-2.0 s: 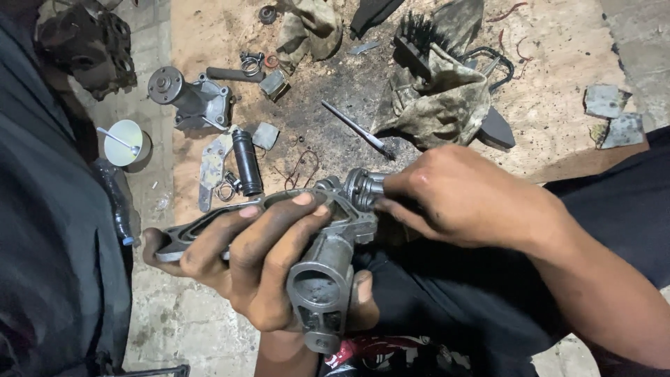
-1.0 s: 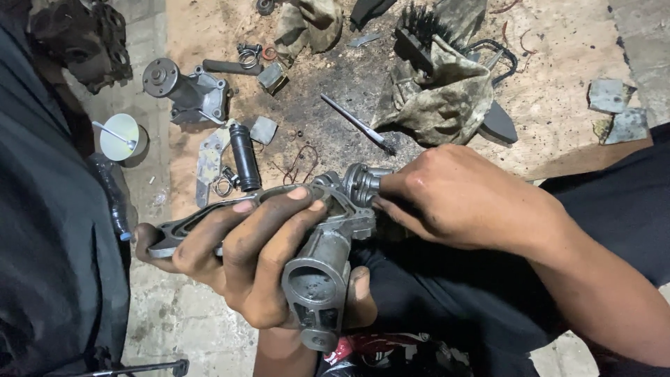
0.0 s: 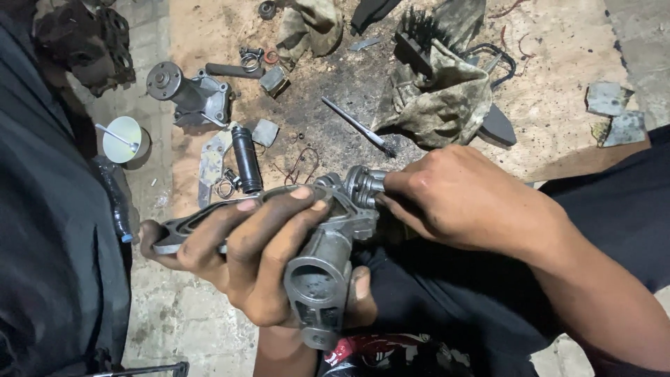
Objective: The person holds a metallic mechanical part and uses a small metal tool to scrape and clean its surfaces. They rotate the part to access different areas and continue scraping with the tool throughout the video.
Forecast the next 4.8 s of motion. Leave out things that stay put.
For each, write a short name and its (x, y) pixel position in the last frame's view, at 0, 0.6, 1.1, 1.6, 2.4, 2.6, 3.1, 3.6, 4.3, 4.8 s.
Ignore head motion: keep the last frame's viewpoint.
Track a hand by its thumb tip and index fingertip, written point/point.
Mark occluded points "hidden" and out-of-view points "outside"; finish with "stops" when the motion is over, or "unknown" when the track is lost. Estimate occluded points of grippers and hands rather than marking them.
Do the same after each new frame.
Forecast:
grey cast metal engine housing: (298, 235) (310, 238) (294, 261) (290, 269) (297, 267) (295, 266) (297, 261) (301, 267) (293, 262) (300, 266)
left hand: (365, 258)/(328, 215) (388, 276)/(351, 221) (358, 304)/(323, 266) (349, 313)/(320, 283) (361, 311)/(329, 281) (367, 316)/(332, 287) (362, 305)/(330, 275) (374, 320)/(341, 280) (362, 310)/(328, 278) (340, 264)/(338, 282)
right hand: (392, 200)/(405, 200) (392, 213)/(407, 210) (391, 209)/(405, 210) (387, 207)/(411, 211) (387, 204)/(395, 205) (380, 218)/(394, 223) (389, 206)/(405, 210) (390, 209)/(404, 213) (393, 198)/(406, 199) (391, 199)/(408, 205)

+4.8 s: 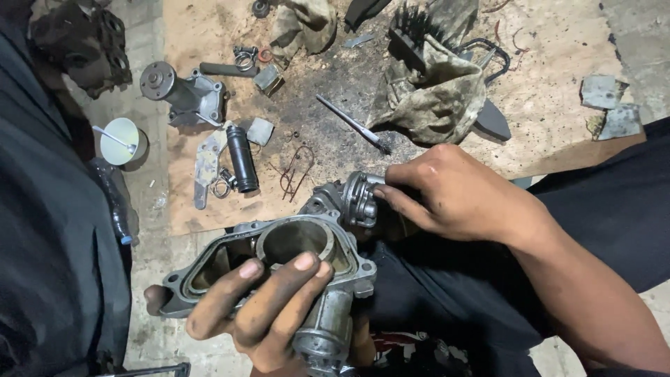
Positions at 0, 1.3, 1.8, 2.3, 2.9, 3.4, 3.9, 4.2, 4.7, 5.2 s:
left hand: (337, 262)/(334, 280) (360, 280)/(339, 275) (353, 280)/(337, 278) (363, 293)/(336, 277) (373, 307)/(333, 270) (359, 302)/(326, 275) (367, 300)/(325, 272) (359, 303)/(326, 272) (369, 304)/(328, 271) (349, 317)/(316, 274)
right hand: (388, 195)/(406, 201) (389, 194)/(405, 199) (387, 200)/(399, 202) (386, 196)/(402, 200) (386, 200)/(400, 202) (385, 203)/(393, 204) (381, 199)/(397, 201) (381, 200)/(392, 206) (378, 208)/(391, 217) (377, 206)/(394, 212)

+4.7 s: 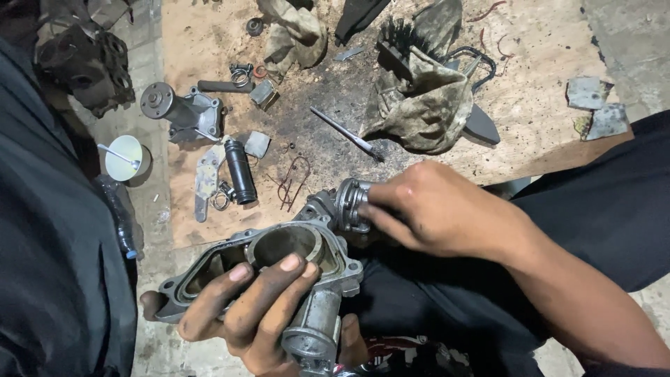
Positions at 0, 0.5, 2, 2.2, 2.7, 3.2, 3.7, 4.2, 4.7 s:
left hand: (362, 307)/(321, 275) (343, 320)/(310, 279) (347, 315)/(319, 284) (349, 322)/(321, 288) (351, 324)/(320, 287) (349, 322)/(316, 282) (350, 336)/(323, 289) (326, 323)/(297, 287) (334, 328)/(304, 296)
right hand: (372, 213)/(384, 220) (370, 210)/(387, 216) (372, 216)/(383, 216) (377, 202)/(393, 202) (385, 204)/(391, 200) (380, 213)/(389, 214) (382, 202)/(402, 199) (381, 205)/(413, 207) (387, 197)/(406, 205)

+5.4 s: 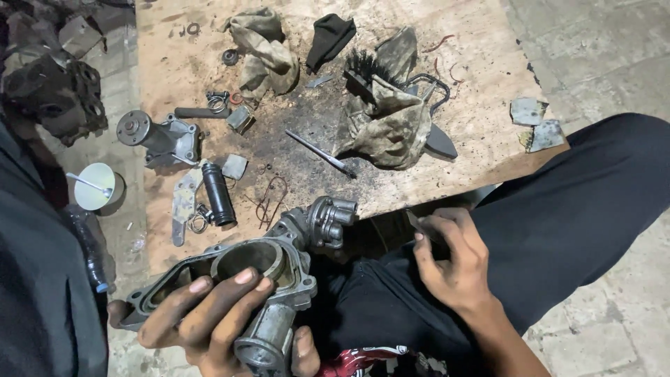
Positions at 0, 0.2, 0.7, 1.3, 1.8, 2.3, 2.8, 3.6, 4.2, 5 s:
small metal scraper blade: (415, 221) (416, 217) (414, 213) (418, 212) (387, 227) (392, 237) (395, 236) (402, 238) (405, 224) (409, 231)
left hand: (304, 323)/(272, 290) (309, 322)/(277, 288) (308, 318)/(277, 286) (306, 321)/(273, 286) (309, 328)/(270, 292) (309, 325)/(269, 288) (314, 327)/(274, 295) (311, 330)/(272, 297) (307, 330)/(270, 294) (314, 332)/(278, 292)
right hand: (419, 237)/(426, 221) (413, 228)/(419, 210) (417, 233)/(416, 210) (425, 226)/(422, 201) (402, 249)/(386, 230) (396, 245)/(389, 203) (398, 243)/(389, 207) (400, 246)/(405, 219) (405, 221)/(397, 229) (409, 222)/(400, 229)

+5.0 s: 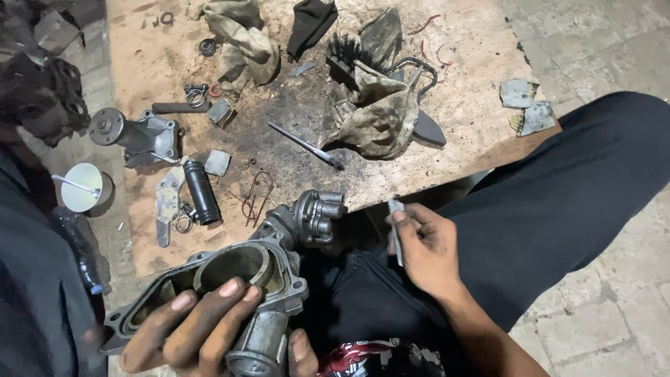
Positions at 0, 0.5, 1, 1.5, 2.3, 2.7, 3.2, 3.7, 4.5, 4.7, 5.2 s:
grey cast metal engine housing: (238, 285) (233, 288) (219, 289) (226, 285) (227, 285) (225, 285) (224, 286) (223, 288) (232, 284) (232, 283) (233, 289)
small metal scraper blade: (397, 225) (377, 226) (390, 219) (352, 234) (371, 227) (390, 219) (386, 218) (434, 196) (440, 199) (415, 208) (468, 192)
left hand: (299, 337)/(260, 297) (289, 328)/(254, 299) (273, 334)/(249, 297) (286, 325)/(247, 294) (290, 328)/(250, 297) (281, 327)/(246, 295) (281, 327)/(248, 293) (284, 330)/(249, 297) (292, 325)/(257, 293) (293, 325)/(254, 293) (287, 328)/(255, 294)
right hand: (397, 216)/(388, 224) (377, 219)/(367, 220) (389, 212)/(380, 217) (351, 230)/(344, 233) (372, 218)/(364, 223) (391, 214)/(381, 213) (384, 215)/(376, 220) (434, 196)/(424, 199) (439, 195)/(432, 197) (416, 214)/(410, 215) (465, 197)/(459, 197)

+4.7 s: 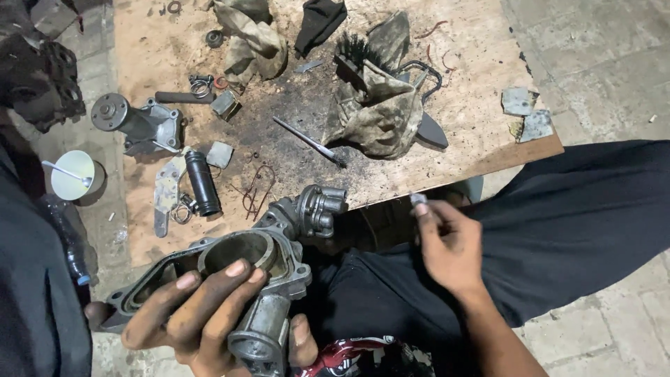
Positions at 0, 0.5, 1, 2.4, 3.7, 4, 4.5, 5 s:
small metal scraper blade: (419, 208) (472, 194) (477, 191) (431, 207) (462, 196) (436, 210) (350, 215) (343, 212)
right hand: (420, 214)/(413, 215) (469, 199)/(463, 199) (480, 193)/(466, 197) (430, 212)/(425, 216) (460, 198)/(449, 207) (438, 217)/(431, 216) (360, 226)/(354, 223) (348, 221)/(346, 217)

